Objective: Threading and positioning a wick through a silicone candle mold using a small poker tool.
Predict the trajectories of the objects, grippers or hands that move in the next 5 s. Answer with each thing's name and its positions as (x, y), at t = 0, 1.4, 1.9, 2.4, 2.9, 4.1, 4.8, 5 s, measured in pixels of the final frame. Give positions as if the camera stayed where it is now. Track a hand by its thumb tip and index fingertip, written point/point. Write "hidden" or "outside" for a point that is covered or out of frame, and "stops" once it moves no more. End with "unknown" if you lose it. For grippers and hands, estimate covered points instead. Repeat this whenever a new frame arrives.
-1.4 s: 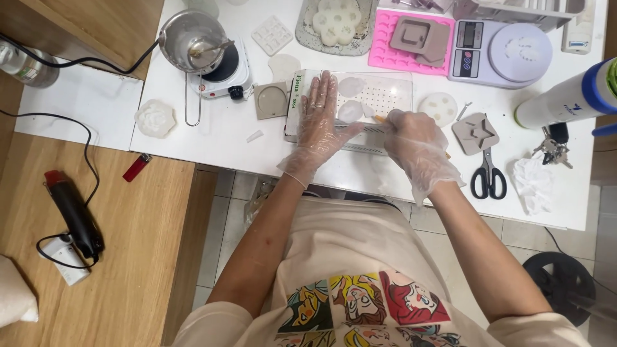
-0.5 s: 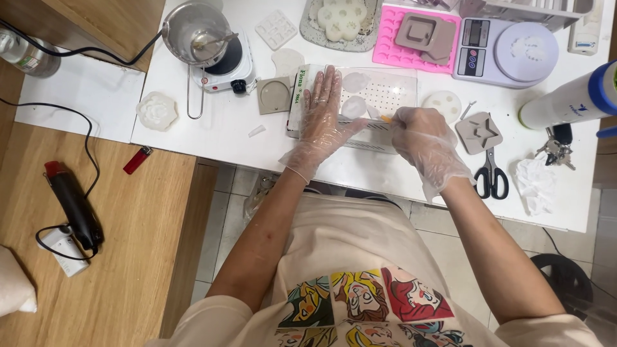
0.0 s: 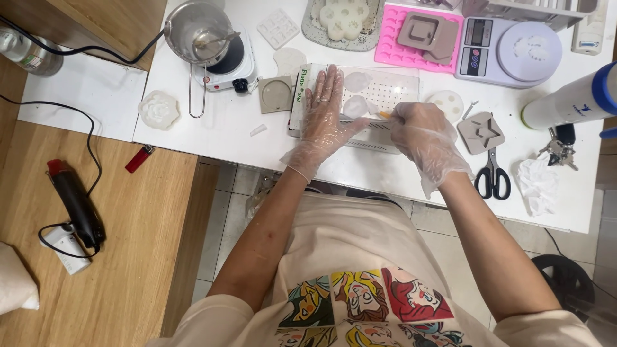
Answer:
orange-handled sculpting tool: (385, 115) (384, 115) (392, 115) (387, 115) (387, 116) (376, 112) (405, 87) (403, 80)
left hand: (369, 124)/(337, 70) (386, 136)/(355, 94) (374, 140)/(350, 96) (373, 142)/(355, 94) (373, 142)/(355, 94) (365, 131)/(341, 94) (360, 140)/(338, 97) (359, 137)/(338, 97)
right hand: (395, 121)/(395, 123) (387, 117)/(391, 126) (397, 120)/(400, 128) (392, 124)/(392, 125) (389, 122)/(388, 124) (379, 117)/(383, 125) (403, 96)/(406, 86) (347, 117)/(369, 95)

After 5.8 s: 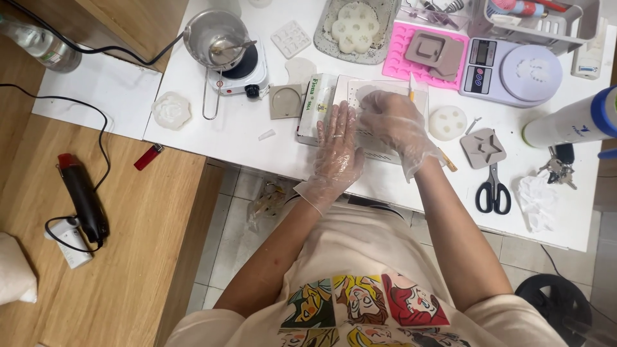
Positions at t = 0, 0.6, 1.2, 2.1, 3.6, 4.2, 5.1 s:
translucent rolled wax flower bud: hidden hidden (373, 115) hidden (359, 139) (390, 172) (417, 155)
thin translucent wax petal: hidden (366, 119) (375, 107) (364, 138) (373, 117) (385, 117) (396, 115)
left hand: (360, 152)/(350, 109) (360, 151)/(350, 108) (371, 123)/(364, 108) (362, 136)/(358, 106) (352, 132)/(361, 106) (375, 137)/(376, 108) (389, 142)/(388, 117)
right hand: (363, 119)/(366, 107) (370, 119)/(366, 114) (392, 112)/(389, 94) (383, 139)/(377, 137) (402, 137)/(382, 120) (412, 143)/(374, 134) (415, 144)/(441, 141)

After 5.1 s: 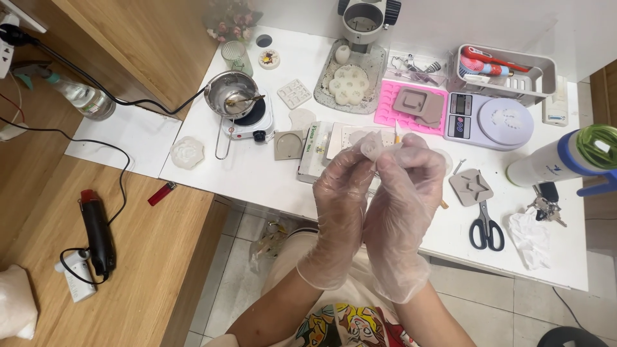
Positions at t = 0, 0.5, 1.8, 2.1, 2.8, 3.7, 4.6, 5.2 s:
translucent rolled wax flower bud: (370, 147) (375, 149) (403, 140) (405, 140) (407, 145) (397, 160) (395, 163) (381, 181)
thin translucent wax petal: (372, 143) (367, 137) (397, 128) (397, 126) (402, 129) (400, 154) hidden hidden
left hand: (370, 165)/(367, 146) (374, 163)/(357, 131) (393, 176)/(395, 155) (399, 182)/(399, 150) (403, 188)/(402, 156) (379, 156)/(409, 146) (400, 178)/(408, 158) (396, 196)/(388, 170)
right hand: (387, 162)/(406, 159) (391, 154)/(376, 147) (411, 152)/(404, 145) (407, 152)/(404, 145) (409, 155)/(407, 143) (417, 166)/(401, 163) (404, 166)/(387, 161) (385, 184)/(368, 158)

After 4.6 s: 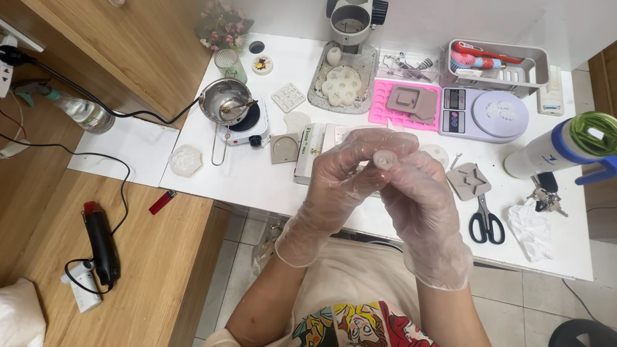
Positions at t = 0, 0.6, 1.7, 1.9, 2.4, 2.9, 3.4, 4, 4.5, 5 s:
translucent rolled wax flower bud: (385, 160) (372, 178) (299, 161) (323, 156) (342, 149) stops
left hand: (388, 175)/(397, 155) (386, 194)/(377, 167) (309, 166)/(306, 162) (333, 161)/(331, 158) (348, 158)/(346, 147) stops
right hand: (394, 163)/(377, 159) (377, 182)/(360, 156) (383, 129)/(372, 121) (379, 128)/(368, 127) (364, 132)/(365, 134) (363, 127)/(365, 125) (364, 130)/(366, 129) (358, 127)/(365, 127) (365, 134)/(362, 129) (363, 134)/(361, 129)

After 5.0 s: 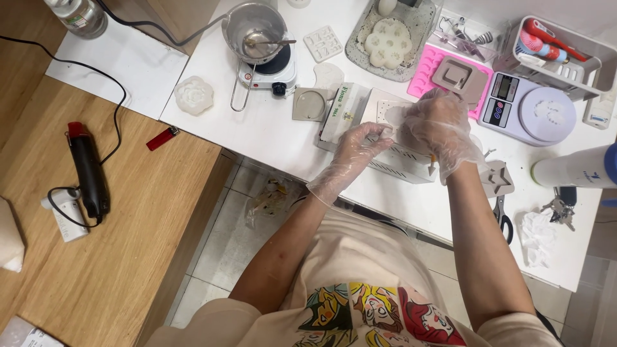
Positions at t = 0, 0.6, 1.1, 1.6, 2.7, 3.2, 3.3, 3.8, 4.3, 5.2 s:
translucent rolled wax flower bud: (388, 133) (387, 133) (386, 132) (388, 133) (385, 119) (421, 137) (430, 153) (452, 183) (438, 165) (453, 179)
thin translucent wax petal: (395, 115) (395, 115) (395, 115) (397, 114) (422, 114) (447, 139) (446, 155) (454, 167) (454, 151) (447, 161)
left hand: (391, 143)/(392, 131) (392, 142)/(392, 130) (391, 141)/(391, 131) (392, 142)/(392, 132) (390, 130)/(392, 122) (423, 151)/(430, 139) (430, 167)/(436, 153) (441, 198)/(451, 175) (440, 177)/(445, 161) (445, 193)/(448, 156)
right hand: (412, 122)/(411, 115) (411, 121)/(411, 118) (402, 116)/(412, 123) (400, 115)/(412, 119) (435, 114)/(430, 116) (468, 169)/(466, 161) (471, 172)/(470, 169) (473, 185)/(489, 191) (499, 185)/(499, 158) (470, 204)/(478, 197)

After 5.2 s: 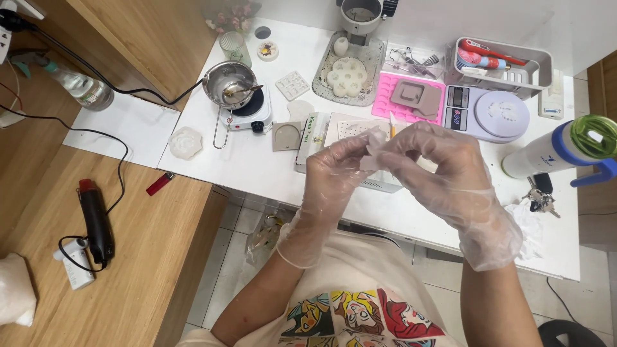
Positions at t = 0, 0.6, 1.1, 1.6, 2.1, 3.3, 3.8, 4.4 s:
translucent rolled wax flower bud: (374, 149) (383, 146) (391, 150) (379, 162) (382, 169) (397, 164) (398, 163) (400, 149)
left hand: (377, 165)/(373, 136) (374, 155)/(378, 146) (382, 163)/(387, 157) (371, 170)/(383, 168) (379, 180)/(382, 155) (386, 179)/(378, 162) (392, 176)/(380, 131) (393, 164)/(386, 141)
right hand: (383, 161)/(388, 155) (389, 158)/(400, 156) (393, 161)/(413, 159) (388, 176)/(399, 164) (391, 169)/(400, 165) (401, 171)/(404, 160) (403, 175)/(395, 159) (409, 164)/(407, 146)

